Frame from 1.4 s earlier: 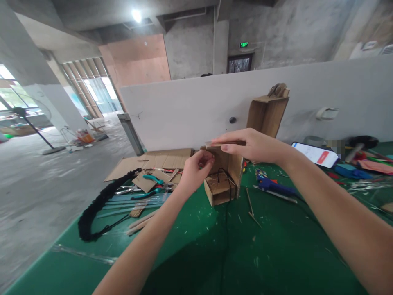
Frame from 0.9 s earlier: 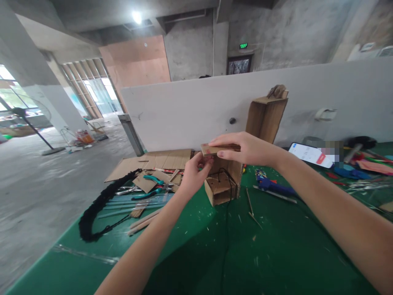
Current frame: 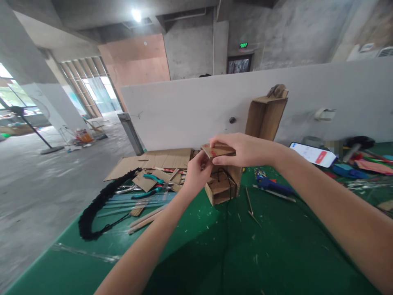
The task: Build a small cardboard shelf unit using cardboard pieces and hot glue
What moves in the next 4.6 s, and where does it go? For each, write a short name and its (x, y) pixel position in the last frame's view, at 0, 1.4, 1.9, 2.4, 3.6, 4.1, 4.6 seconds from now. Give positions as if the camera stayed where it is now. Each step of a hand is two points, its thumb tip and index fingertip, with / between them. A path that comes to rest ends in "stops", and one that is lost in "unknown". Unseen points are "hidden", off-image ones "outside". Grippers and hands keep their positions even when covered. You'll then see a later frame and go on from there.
left hand: (214, 160)/(217, 156) (212, 162)/(215, 162) (214, 160)/(216, 160) (214, 158)/(217, 157) (218, 158)/(215, 156) (213, 160)/(212, 160) (213, 161)/(212, 162)
right hand: (215, 161)/(212, 153) (213, 166)/(201, 151) stops

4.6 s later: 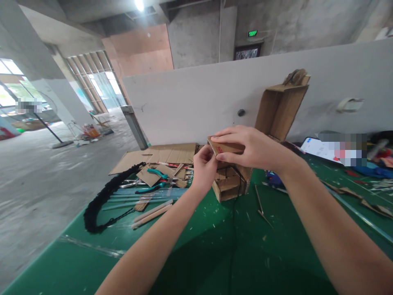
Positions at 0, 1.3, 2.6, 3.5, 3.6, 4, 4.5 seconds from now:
flat cardboard panel with printed marks: (227, 147) (230, 141) (228, 139) (232, 134) (230, 134) (229, 137) (228, 136)
small cardboard box compartment: (228, 187) (231, 185) (235, 182) hidden hidden hidden hidden
left hand: (221, 155)/(220, 157) (220, 162)/(219, 160) (239, 145)/(240, 148) (251, 159)/(244, 143) (253, 158)/(243, 144) (239, 144)/(237, 145) (241, 140)/(238, 146)
right hand: (219, 157)/(209, 142) (245, 150)/(230, 138) (240, 150)/(227, 135) (246, 145)/(233, 131) (244, 146)/(232, 131) (244, 147)/(231, 133) (243, 143)/(230, 134)

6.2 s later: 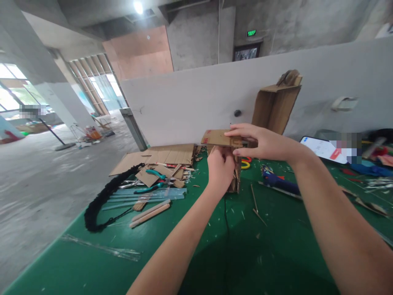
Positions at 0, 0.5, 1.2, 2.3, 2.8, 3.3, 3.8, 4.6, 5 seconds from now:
flat cardboard panel with printed marks: (220, 138) (223, 138) (224, 140) (227, 138) (227, 138) (228, 137) (227, 137) (233, 136) (234, 137)
thin black string: (235, 176) (234, 205) stops
left hand: (228, 150)/(232, 151) (202, 150)/(203, 128) (204, 149)/(213, 136) (204, 144)/(215, 136) (204, 143)/(216, 136) (204, 144)/(220, 134) (203, 145)/(219, 135) (234, 144)/(221, 138) (239, 150)/(236, 136)
right hand: (235, 153)/(224, 135) (238, 148)/(225, 136) (239, 149)/(225, 137) (224, 198)/(221, 176) (224, 199)/(222, 176) (223, 188)/(224, 195) (226, 170)/(228, 157) (227, 169)/(231, 149) (228, 167)/(231, 150)

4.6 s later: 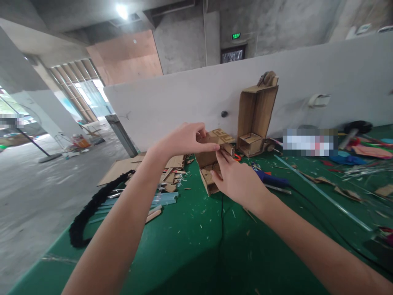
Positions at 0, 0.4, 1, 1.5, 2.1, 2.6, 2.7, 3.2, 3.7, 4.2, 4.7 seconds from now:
small cardboard box compartment: (211, 180) (211, 180) (211, 180) (211, 180) (211, 180) (211, 180) (211, 180) (212, 179) (213, 179) (214, 178) (213, 167)
left hand: (217, 146)/(206, 141) (222, 151)/(220, 138) (225, 151)/(221, 139) (223, 149)/(221, 139) (224, 148)/(222, 144) (225, 150)/(222, 145) (224, 151)/(222, 145) (224, 151)/(222, 140) (224, 150)/(222, 140) (224, 151)/(222, 140) (224, 150)/(222, 143)
right hand: (214, 170)/(218, 150) (214, 169)/(217, 152) (217, 169)/(218, 151) (220, 167)/(218, 150) (220, 166)/(219, 149) (221, 167)/(218, 150) (220, 168)/(216, 153) (215, 194)/(213, 175) (213, 193)/(213, 182) (214, 181)/(214, 186) (212, 170)/(212, 174)

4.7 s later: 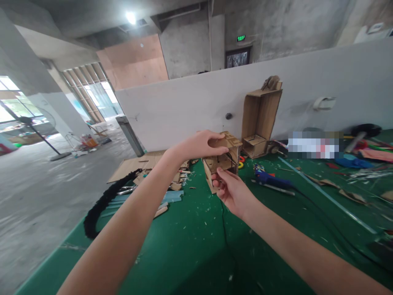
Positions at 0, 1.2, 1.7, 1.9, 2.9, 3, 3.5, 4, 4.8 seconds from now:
small cardboard box compartment: (218, 166) (218, 175) (218, 176) (218, 164) (216, 166) (216, 171) (214, 176) (215, 178) (216, 181)
thin black string: (232, 162) (232, 162) (232, 162) (232, 162) (232, 162) (232, 162) (232, 162) (220, 168) (210, 168)
right hand: (217, 169)/(218, 172) (217, 178)/(217, 183) (217, 180)/(218, 185) (216, 165)/(216, 172) (216, 169)/(217, 179) (215, 174)/(219, 187) (214, 183)/(216, 187) (214, 186)/(214, 189) (212, 166)/(209, 169)

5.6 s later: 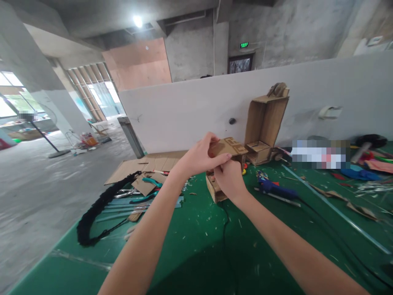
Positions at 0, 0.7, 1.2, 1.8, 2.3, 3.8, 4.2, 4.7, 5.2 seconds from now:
flat cardboard panel with printed marks: (227, 147) (226, 150) (227, 150) (227, 151) (228, 151) (219, 136) (202, 124) (189, 130) (185, 151)
thin black string: (225, 210) (227, 208) (224, 209) (225, 208) (226, 207) (214, 168) (214, 166) (217, 163) (219, 166)
left hand: (231, 156)/(223, 142) (221, 155)/(218, 145) (220, 158)/(219, 146) (206, 160)/(218, 155) (207, 159)/(219, 154) (205, 145)/(209, 138) (193, 136)/(196, 133) (181, 141)/(184, 137) (172, 153)/(177, 150)
right hand: (215, 162)/(210, 167) (215, 161)/(209, 164) (214, 162)/(208, 162) (214, 160)/(207, 160) (212, 164)/(204, 161) (213, 156)/(208, 161) (212, 157)/(207, 159) (213, 157)/(212, 155) (214, 153)/(213, 157)

